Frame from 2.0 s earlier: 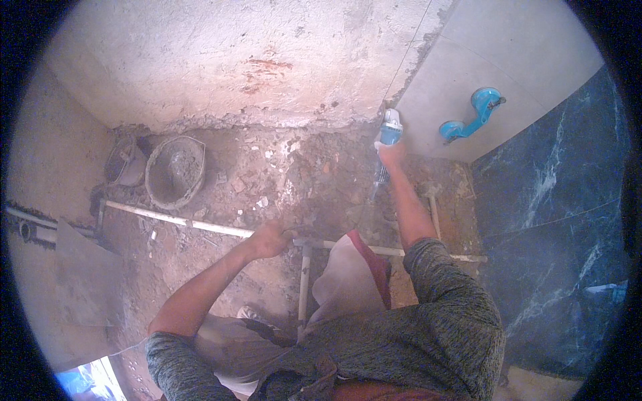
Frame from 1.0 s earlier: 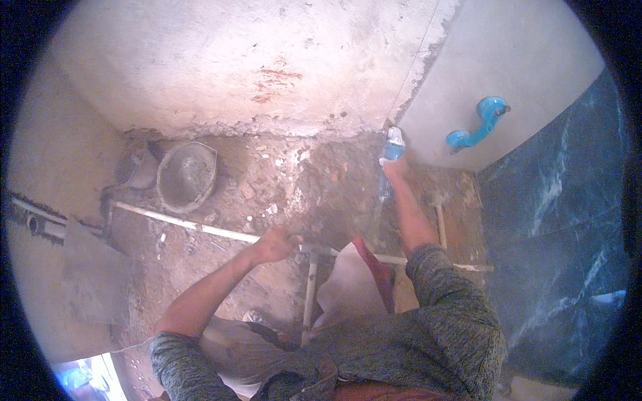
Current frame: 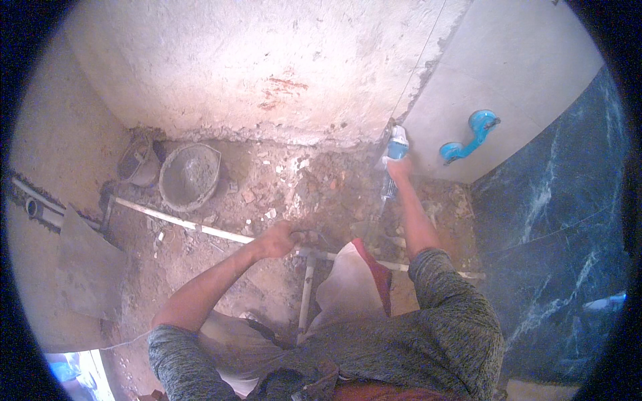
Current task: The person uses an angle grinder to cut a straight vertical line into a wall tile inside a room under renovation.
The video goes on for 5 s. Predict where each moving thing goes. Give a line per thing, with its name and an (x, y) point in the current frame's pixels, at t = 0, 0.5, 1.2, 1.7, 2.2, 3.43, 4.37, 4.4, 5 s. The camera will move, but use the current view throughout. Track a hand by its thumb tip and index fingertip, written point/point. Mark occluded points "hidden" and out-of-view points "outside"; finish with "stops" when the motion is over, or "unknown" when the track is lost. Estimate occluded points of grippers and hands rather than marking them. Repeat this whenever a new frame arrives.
blue angle grinder: (396, 151) (397, 145) (404, 135) (408, 128) (413, 120) (441, 80) (432, 84) (431, 84) (443, 70)
grinder power cord: (311, 231) (313, 231) (313, 230) (315, 228) (318, 228) (342, 226) (331, 225) (331, 225) (337, 221)
right hand: (383, 158)/(397, 157) (385, 152)/(397, 152) (394, 143)/(403, 143) (398, 134)/(409, 133) (398, 128)/(415, 124) (426, 86)/(440, 86) (417, 90)/(438, 92) (416, 90)/(437, 92) (429, 76)/(446, 77)

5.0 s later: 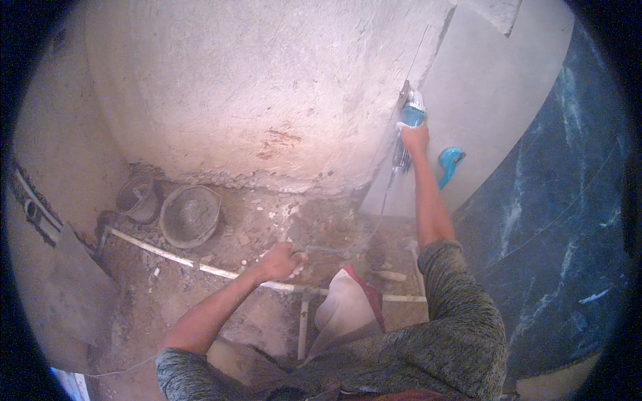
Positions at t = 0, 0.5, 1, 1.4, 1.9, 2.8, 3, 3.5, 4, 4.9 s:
blue angle grinder: (411, 118) (416, 96) (425, 81) (426, 77) (428, 72) (431, 61) (432, 65) (434, 63) (428, 60) (424, 57)
grinder power cord: (331, 250) (339, 240) (342, 232) (342, 227) (337, 227) (339, 220) stops
left hand: (303, 256)/(298, 264) (304, 252)/(299, 262) (307, 249)/(302, 259) (309, 245)/(304, 256) (309, 244)/(305, 254) (309, 239)/(304, 251) (306, 238)/(302, 248) stops
right hand: (400, 125)/(414, 124) (405, 103)/(422, 100) (413, 86)/(428, 89) (414, 83)/(428, 85) (417, 78)/(432, 79) (421, 67)/(435, 69) (419, 71)/(434, 72) (422, 70)/(433, 70) (419, 67)/(431, 67) (410, 64)/(424, 63)

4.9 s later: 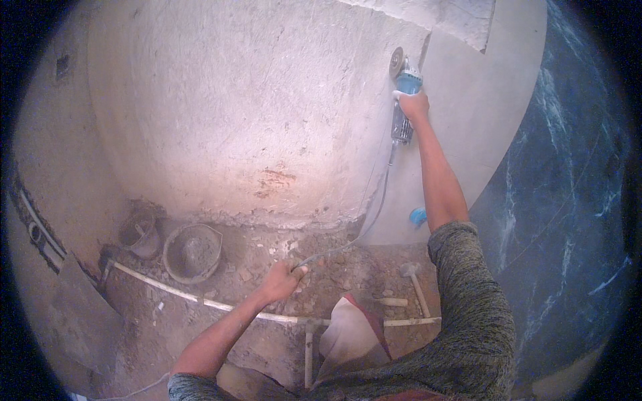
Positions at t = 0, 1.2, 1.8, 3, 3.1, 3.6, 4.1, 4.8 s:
blue angle grinder: (407, 86) (402, 95) (397, 103) (396, 117) (395, 118) (392, 126) (391, 133) (387, 142)
grinder power cord: (337, 249) (337, 251) (334, 253) (334, 261) (334, 262) (332, 264) (332, 265) (327, 267)
right hand: (395, 95)/(408, 92) (391, 104)/(403, 100) (386, 113)/(397, 110) (388, 127)/(398, 126) (386, 128)/(396, 127) (383, 135)/(393, 136) (381, 142)/(392, 141) (377, 150)/(388, 149)

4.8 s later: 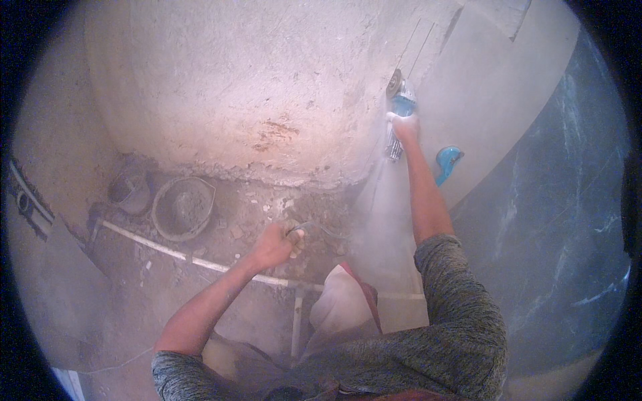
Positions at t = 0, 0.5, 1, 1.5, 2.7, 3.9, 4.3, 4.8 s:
blue angle grinder: (401, 107) (397, 113) (394, 120) (391, 128) (383, 142) (376, 153) (375, 157) (372, 161)
grinder power cord: (329, 231) (326, 231) (322, 229) (319, 228) (317, 232) (314, 230) (309, 222) (309, 222)
right hand: (390, 115)/(400, 115) (385, 121)/(395, 123) (382, 128)/(391, 128) (381, 136)/(389, 137) (373, 150)/(380, 150) (366, 161)/(374, 160) (364, 165)/(374, 163) (362, 169)/(370, 170)

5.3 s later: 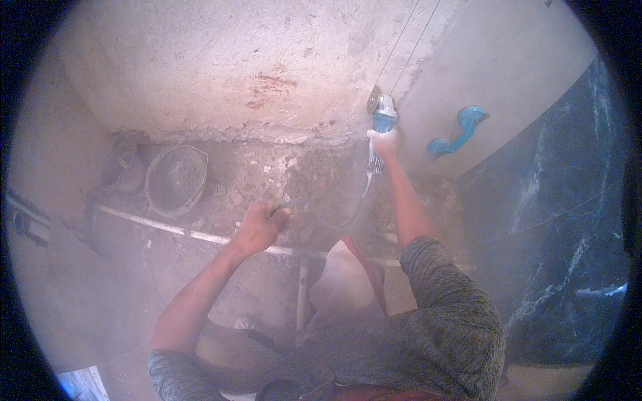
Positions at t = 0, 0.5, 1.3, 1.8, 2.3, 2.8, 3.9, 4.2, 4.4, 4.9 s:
blue angle grinder: (381, 124) (381, 129) (378, 136) (373, 140) (371, 145) (369, 148) (364, 156) (361, 158) (360, 163) (362, 180)
left hand: (287, 212)/(281, 221) (285, 210)/(284, 217) (287, 210)/(287, 212) (285, 210)/(281, 219) (284, 210)/(279, 219) (283, 212)/(275, 222) (284, 212)/(285, 213) (281, 211)/(282, 214) (279, 209)/(281, 211) (275, 217)/(275, 218)
right hand: (371, 131)/(381, 131) (370, 136)/(379, 137) (366, 144)/(374, 144) (362, 147)/(372, 146) (361, 151)/(370, 151) (358, 154)/(369, 154) (352, 163)/(364, 165) (349, 165)/(362, 164) (351, 170)/(364, 169) (352, 189)/(359, 191)

